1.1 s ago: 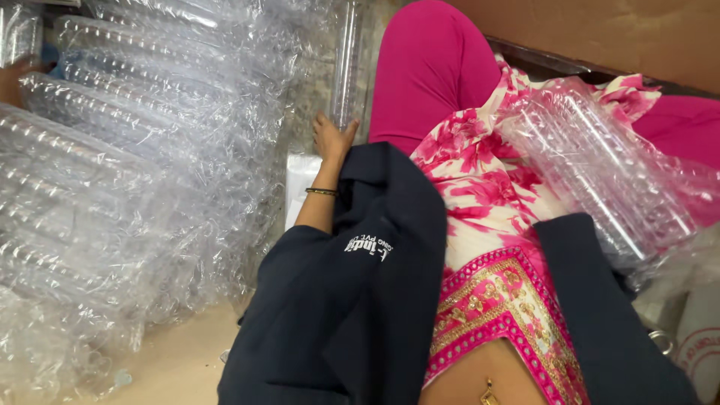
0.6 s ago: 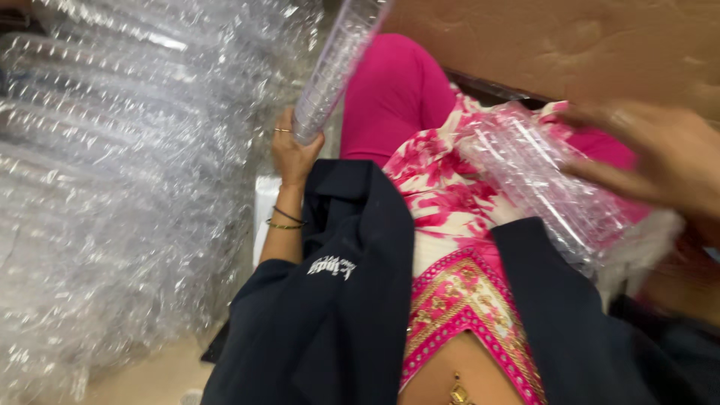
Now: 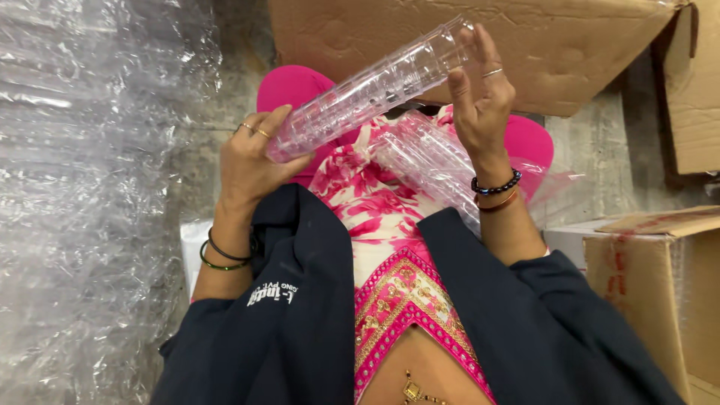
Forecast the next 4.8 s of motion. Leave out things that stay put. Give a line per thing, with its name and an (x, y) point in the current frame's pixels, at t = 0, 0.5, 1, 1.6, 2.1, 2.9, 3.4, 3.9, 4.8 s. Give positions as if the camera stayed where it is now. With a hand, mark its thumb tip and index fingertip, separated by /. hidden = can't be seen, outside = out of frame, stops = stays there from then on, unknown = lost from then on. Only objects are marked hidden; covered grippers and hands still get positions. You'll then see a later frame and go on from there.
stack of clear plastic cups: (371, 90) (404, 91) (418, 91) (417, 77) (524, 116) (691, 233) (623, 182) (451, 93) (427, 144)
clear plastic bag of cup stacks: (439, 163) (439, 163) (439, 163) (439, 163) (439, 163) (439, 163) (500, 136) (313, 36) (200, 139)
left hand: (308, 156)/(286, 108) (337, 158)/(317, 111) (358, 159)/(338, 95) (387, 146)/(369, 93) (240, 136)/(193, 120) (573, 252)/(565, 158) (437, 84)/(444, 90) outside/(303, 10) (325, 105)/(324, 88)
right hand: (448, 72)/(479, 29) (431, 107)/(512, 48) (412, 137)/(510, 63) (401, 129)/(405, 93) (531, 125)/(533, 99) (663, 246)/(681, 226) (590, 233)/(636, 199) (470, 183)/(488, 127) (485, 145)/(427, 116)

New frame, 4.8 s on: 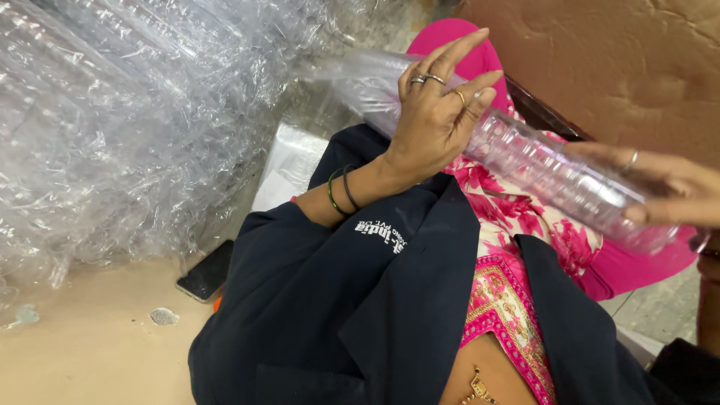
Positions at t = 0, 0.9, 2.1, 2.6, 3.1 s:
stack of clear plastic cups: (557, 180) (482, 122) hidden hidden hidden
clear plastic bag of cup stacks: (377, 90) hidden (430, 89) (423, 86) hidden
right hand: (622, 220)/(576, 151) (510, 160)/(489, 91) (515, 126)/(543, 99) (552, 60)/(546, 47) (570, 52)/(588, 33)

